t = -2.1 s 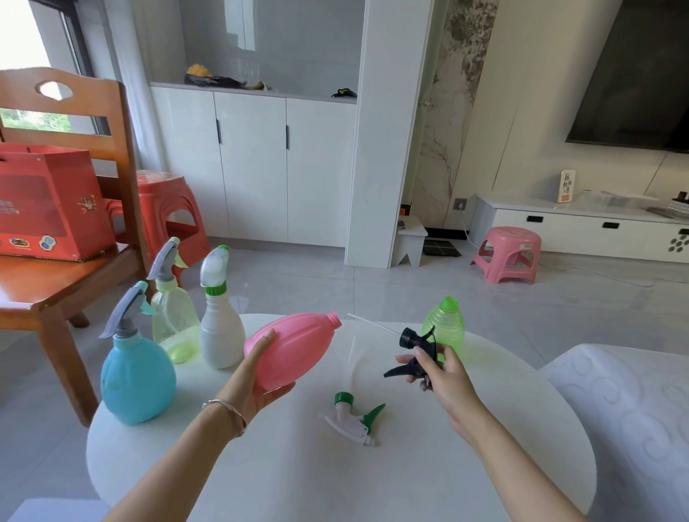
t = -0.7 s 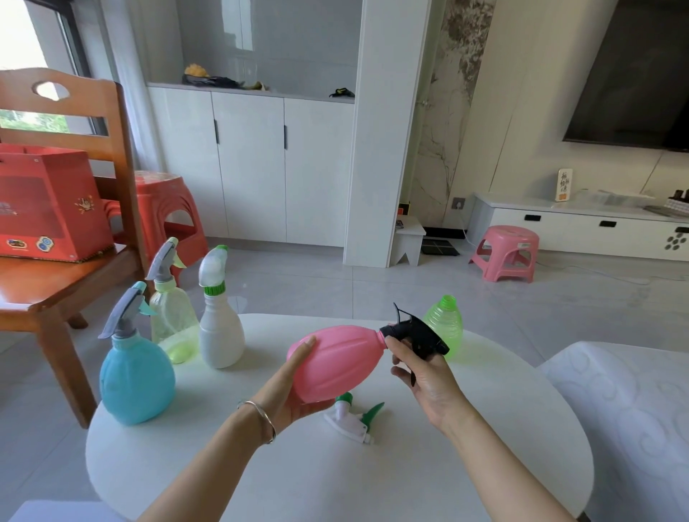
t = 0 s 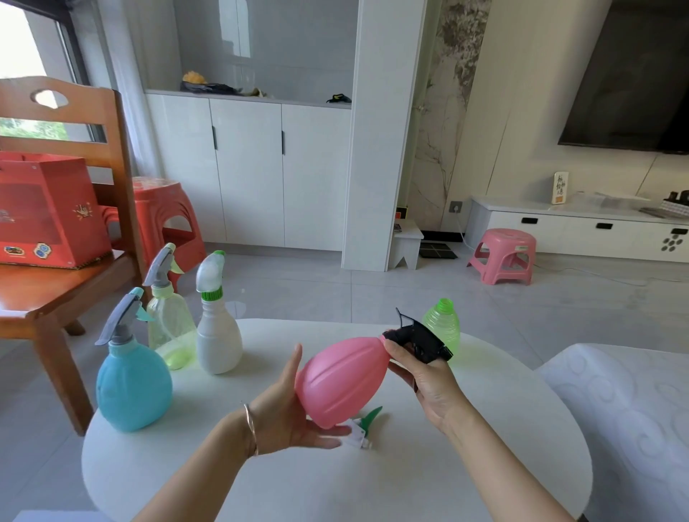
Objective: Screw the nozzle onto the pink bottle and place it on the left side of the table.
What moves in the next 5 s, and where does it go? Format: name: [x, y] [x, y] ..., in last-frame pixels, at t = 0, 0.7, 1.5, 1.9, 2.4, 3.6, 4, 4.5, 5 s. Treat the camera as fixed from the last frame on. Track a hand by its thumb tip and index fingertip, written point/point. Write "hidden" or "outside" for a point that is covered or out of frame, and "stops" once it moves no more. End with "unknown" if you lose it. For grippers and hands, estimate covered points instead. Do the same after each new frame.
pink plastic bottle: [342, 380] [338, 365] [339, 374] [346, 370] [338, 376] [342, 370] [320, 397] [240, 358] [200, 389]
black spray nozzle: [419, 340] [420, 344] [415, 348] [421, 346] [412, 346] [418, 338] [362, 317] [246, 271] [201, 320]
left hand: [311, 347]/[343, 390] [328, 361]/[333, 359] [308, 352]/[331, 373] [326, 362]/[325, 350] [311, 352]/[334, 381] [339, 368]/[333, 354] [304, 374]/[336, 396] [225, 356]/[233, 328] [148, 380]/[79, 347]
right hand: [387, 348]/[385, 340] [385, 346]/[384, 340] [382, 347]/[383, 342] [387, 346]/[388, 341] [379, 352]/[379, 342] [387, 341]/[384, 335] [351, 336]/[343, 323] [222, 389]/[253, 335] [180, 434]/[209, 351]

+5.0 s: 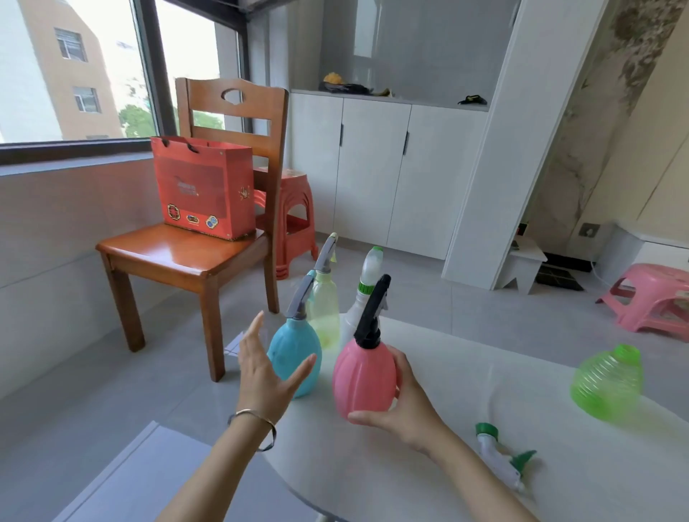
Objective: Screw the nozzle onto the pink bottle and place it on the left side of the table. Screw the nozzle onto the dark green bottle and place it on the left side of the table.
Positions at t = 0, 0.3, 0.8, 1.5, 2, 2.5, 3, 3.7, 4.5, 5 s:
pink plastic bottle: [365, 380] [347, 381] [342, 375] stops
black spray nozzle: [371, 313] [355, 321] [353, 316] stops
green ribbed bottle: [607, 383] [607, 383] [607, 383] [607, 383] [607, 383] [604, 380] [588, 353] [441, 359] [446, 369] [450, 373]
white and green spray nozzle: [500, 459] [500, 459] [500, 459] [500, 459] [500, 459] [500, 459] [500, 459] [492, 453] [639, 399] [630, 401]
left hand: [316, 358]/[266, 314] [309, 375]/[271, 337] [305, 374]/[277, 339] [344, 336]/[312, 293] [527, 430]/[502, 365] [544, 428]/[512, 377] [549, 398]/[515, 358] [443, 352]/[428, 351] [444, 355]/[432, 356] [449, 355]/[438, 355]
right hand: [348, 419]/[372, 344] [330, 418]/[354, 351] [328, 409]/[354, 349] [394, 398]/[413, 344] [558, 396]/[628, 370] [583, 379]/[643, 369] [573, 347]/[597, 334] [483, 472]/[487, 420] [647, 394]/[637, 395] [637, 394]/[622, 390]

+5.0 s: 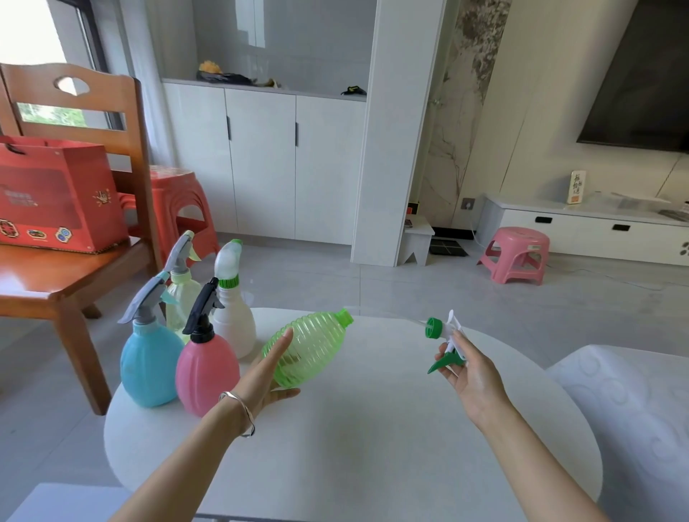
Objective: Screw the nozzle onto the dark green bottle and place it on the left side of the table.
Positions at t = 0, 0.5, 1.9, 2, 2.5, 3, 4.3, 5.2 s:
green ribbed bottle: [306, 348] [333, 366] [356, 349] [356, 348] [349, 347] [342, 344] [122, 422] [146, 421]
white and green spray nozzle: [448, 339] [421, 349] [433, 324] [431, 328] [423, 326] [417, 314] [126, 340] [144, 348]
left hand: [293, 332]/[297, 334] [323, 347]/[319, 350] [341, 343]/[332, 320] [356, 356]/[349, 335] [328, 334]/[340, 328] [328, 348]/[327, 314] [124, 458]/[113, 380] [141, 447]/[130, 388]
right hand: [450, 332]/[441, 331] [418, 336]/[415, 351] [402, 328]/[399, 318] [399, 329]/[397, 320] [398, 327]/[393, 312] [392, 318]/[387, 306] [123, 433]/[150, 380] [137, 429]/[169, 386]

